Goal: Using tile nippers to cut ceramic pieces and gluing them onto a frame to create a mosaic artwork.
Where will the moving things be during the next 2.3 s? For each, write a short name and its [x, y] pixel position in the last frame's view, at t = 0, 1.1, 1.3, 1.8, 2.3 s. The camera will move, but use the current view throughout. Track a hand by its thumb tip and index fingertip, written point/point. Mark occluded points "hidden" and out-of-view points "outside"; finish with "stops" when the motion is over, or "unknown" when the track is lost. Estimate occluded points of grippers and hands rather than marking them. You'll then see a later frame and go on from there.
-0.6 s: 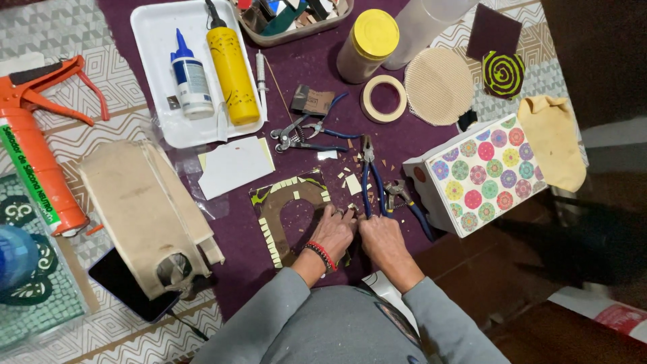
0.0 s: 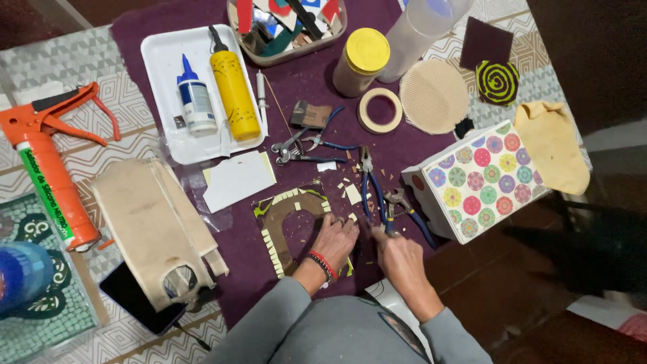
blue-handled tile nippers: [370, 184] [371, 178] [379, 175] [389, 233] [375, 242]
thin brush with white tip: [389, 219] [389, 162] stops
small cream ceramic piece: [353, 217] [339, 217] [334, 208] [344, 202] [352, 206]
left hand: [346, 238]/[354, 232] [338, 222]/[334, 217] [329, 211]/[325, 208] [338, 201]/[336, 204] [351, 207]/[346, 210]
right hand: [384, 243]/[373, 231] [363, 204]/[374, 201] [374, 195]/[380, 196] [388, 257]/[382, 265] [374, 269]/[365, 264]

